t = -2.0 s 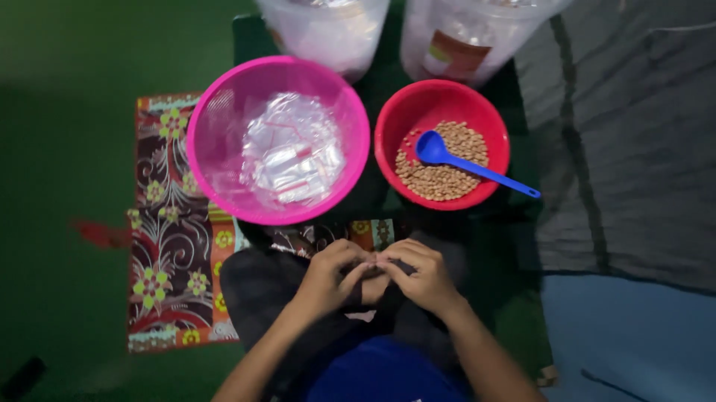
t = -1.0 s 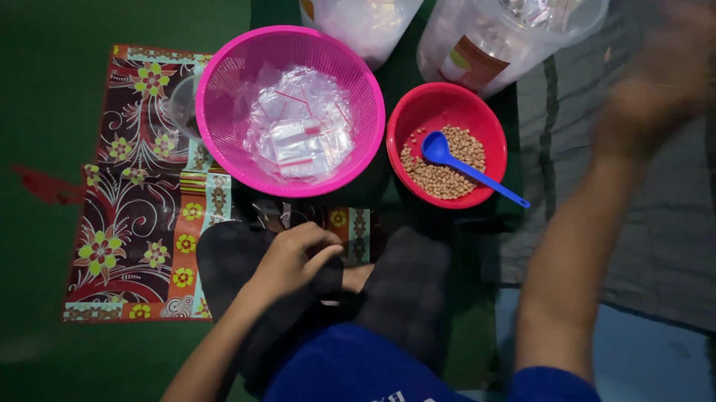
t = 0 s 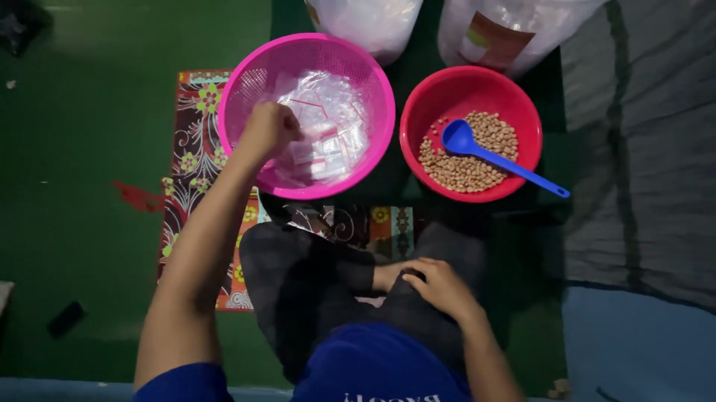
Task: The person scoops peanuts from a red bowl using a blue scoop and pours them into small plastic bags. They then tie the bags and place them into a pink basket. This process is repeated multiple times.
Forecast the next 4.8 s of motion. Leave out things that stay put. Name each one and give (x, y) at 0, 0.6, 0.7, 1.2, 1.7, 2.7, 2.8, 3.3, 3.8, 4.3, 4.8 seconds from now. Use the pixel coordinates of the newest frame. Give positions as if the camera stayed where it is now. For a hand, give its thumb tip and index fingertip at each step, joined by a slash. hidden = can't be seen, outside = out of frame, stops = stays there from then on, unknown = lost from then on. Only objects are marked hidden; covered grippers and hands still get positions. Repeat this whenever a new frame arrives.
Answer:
blue plastic scoop: (492, 157) (492, 157) (492, 157) (492, 157) (492, 157) (492, 157) (492, 157) (492, 157) (492, 157) (478, 133) (454, 155)
small clear zip bag: (304, 136) (296, 148) (319, 173) (356, 264) (368, 258) (366, 271) (368, 273) (375, 284) (346, 262) (354, 264) (354, 257)
left hand: (298, 136)/(296, 128) (294, 133)/(296, 127) (318, 181)/(324, 170) (356, 276)/(348, 247) (359, 261)/(363, 256) (362, 272)/(362, 257) (366, 276)/(362, 263) (360, 305)/(370, 287) (334, 270)/(343, 254) (334, 275)/(344, 260) (332, 264)/(341, 250)
right hand: (405, 276)/(404, 266) (399, 276)/(393, 263) (390, 270)/(392, 237) (365, 254)/(364, 248) (380, 243)/(379, 240) (369, 268)/(376, 268) (371, 269)/(379, 264) (382, 286)/(385, 280) (545, 201)/(546, 200) (518, 143)/(519, 135) (491, 173)/(488, 166)

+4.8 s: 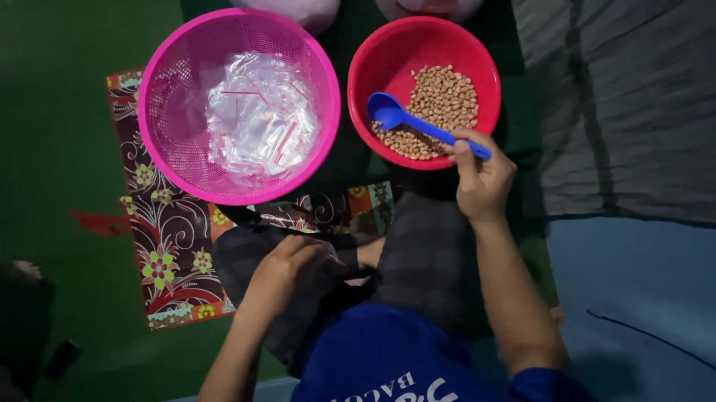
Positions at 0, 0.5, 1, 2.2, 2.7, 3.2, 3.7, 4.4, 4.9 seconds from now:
blue plastic scoop: (421, 126) (454, 113) (407, 86) (454, 112) stops
small clear zip bag: (336, 255) (329, 195) (303, 115) (262, 151) (333, 231) (349, 242) hidden hidden hidden
left hand: (315, 266)/(321, 250) (320, 199)/(326, 184) (302, 117)/(280, 91) (264, 129)/(258, 125) (330, 231)/(332, 208) (340, 246)/(334, 226) (271, 247)/(256, 233) (277, 244)/(263, 233) (276, 247)/(263, 236)
right hand: (460, 142)/(456, 134) (510, 133)/(504, 124) (477, 119)/(472, 104) (491, 157)/(539, 130) (345, 226)/(348, 221) (354, 235)/(354, 235) outside (297, 94)/(284, 86) (310, 142)/(302, 135)

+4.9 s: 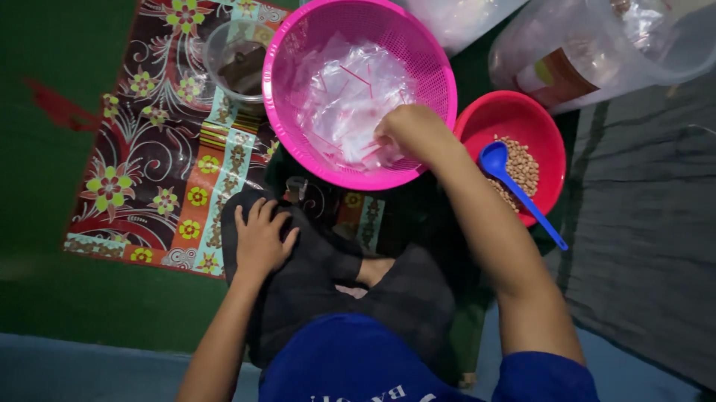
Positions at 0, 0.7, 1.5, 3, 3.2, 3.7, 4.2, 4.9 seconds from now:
blue plastic scoop: (516, 190) (516, 190) (516, 190) (516, 190) (516, 190) (516, 190) (516, 186) (516, 146)
small clear zip bag: hidden (401, 112) (375, 268) (391, 200) (394, 204) (384, 211) (397, 228) (407, 215)
left hand: (295, 231)/(286, 214) (295, 231)/(286, 214) (372, 264)/(372, 258) (391, 197)/(381, 190) (392, 203)/(392, 197) (374, 236)/(382, 227) (385, 241)/(396, 230) (405, 219)/(405, 207)
right hand: (393, 154)/(387, 144) (392, 114)/(422, 123) (392, 257)/(391, 247) (399, 201)/(404, 197) (397, 205)/(405, 199) (396, 225)/(397, 215) (535, 218)/(565, 204) (573, 175)/(569, 171)

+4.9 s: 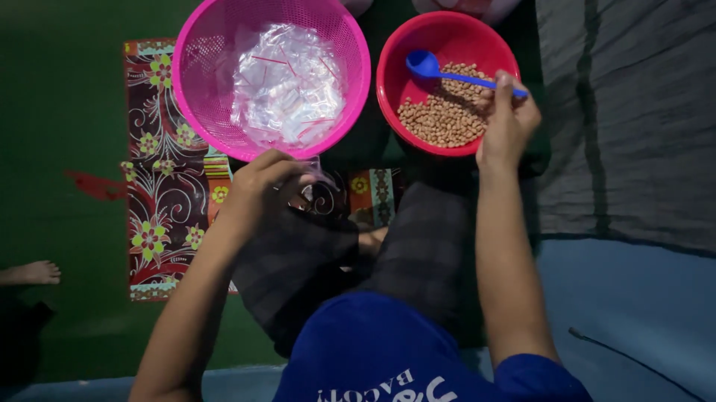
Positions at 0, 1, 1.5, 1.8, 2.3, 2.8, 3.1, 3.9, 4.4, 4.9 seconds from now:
blue plastic scoop: (459, 77) (470, 80) (343, 89) (347, 88) (475, 118) stops
small clear zip bag: (313, 176) (319, 97) (300, 93) (296, 93) (301, 141) (359, 221) (331, 186) (319, 168) (343, 185) hidden
left hand: (312, 181)/(309, 169) (321, 95)/(315, 79) (309, 97)/(283, 70) (305, 102)/(281, 73) (309, 133)/(292, 129) (351, 232)/(357, 218) (315, 180)/(311, 164) (311, 168)/(306, 162) (317, 192)/(310, 175) (266, 229)/(256, 218)
right hand: (502, 80)/(499, 79) (542, 89)/(523, 84) (376, 122)/(372, 104) (383, 137)/(380, 121) (525, 135)/(537, 118) (370, 227)/(368, 208) (340, 181)/(335, 172) (328, 160)/(328, 157) (353, 161)/(352, 161) outside

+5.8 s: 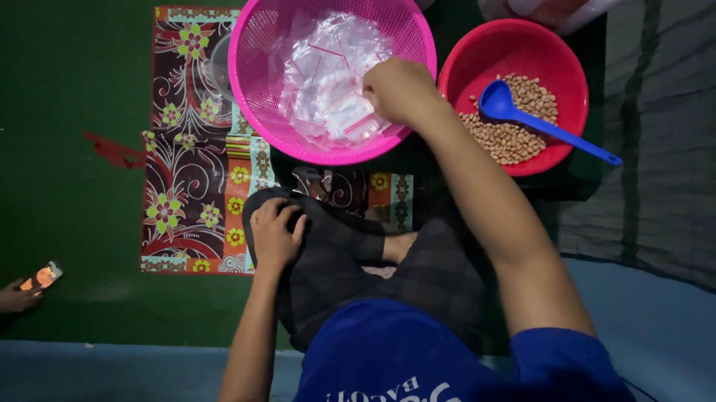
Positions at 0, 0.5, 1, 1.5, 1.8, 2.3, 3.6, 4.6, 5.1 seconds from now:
blue plastic scoop: (536, 123) (536, 123) (536, 123) (536, 123) (536, 123) (536, 123) (530, 129) (527, 124) (584, 112)
small clear zip bag: (365, 98) (388, 195) (417, 224) (414, 198) (409, 203) (380, 200) (434, 219) (448, 213) (500, 121)
left hand: (305, 218)/(296, 207) (384, 248)/(369, 222) (402, 234)/(405, 224) (412, 218)/(409, 213) (404, 223)/(400, 218) (383, 222)/(384, 217) (414, 234)/(428, 211) (431, 218)/(437, 202) (493, 109)/(507, 98)
right hand: (380, 102)/(372, 98) (409, 206)/(403, 199) (415, 229)/(416, 203) (414, 222)/(420, 212) (409, 220)/(409, 213) (391, 219)/(394, 209) (598, 158)/(596, 150) (600, 142)/(587, 134) (681, 144)/(668, 134)

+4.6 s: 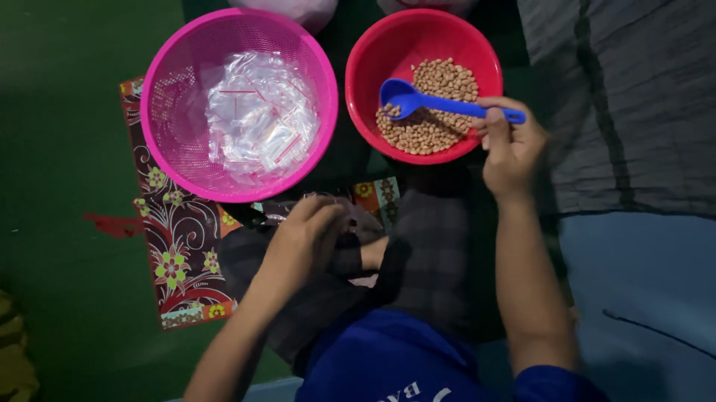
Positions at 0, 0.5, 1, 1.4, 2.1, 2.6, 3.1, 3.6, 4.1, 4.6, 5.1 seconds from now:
blue plastic scoop: (443, 105) (492, 80) (427, 104) (457, 112) (440, 97) stops
small clear zip bag: (358, 218) (387, 115) (398, 100) (399, 127) (372, 241) (336, 271) (417, 131) hidden hidden hidden hidden
left hand: (342, 226)/(343, 210) (376, 106)/(385, 92) (387, 88)/(370, 70) (382, 121)/(383, 115) (364, 251)/(371, 226) (329, 265)/(330, 259) (264, 246)/(244, 230) (265, 246)/(247, 233) stops
right hand: (495, 110)/(486, 104) (566, 94)/(556, 86) (456, 155)/(459, 143) (503, 130)/(501, 117) (387, 239)/(386, 230) (343, 263)/(343, 260) (481, 141)/(477, 142) outside (271, 156)/(261, 132) (275, 158)/(275, 146) (263, 123)/(270, 121)

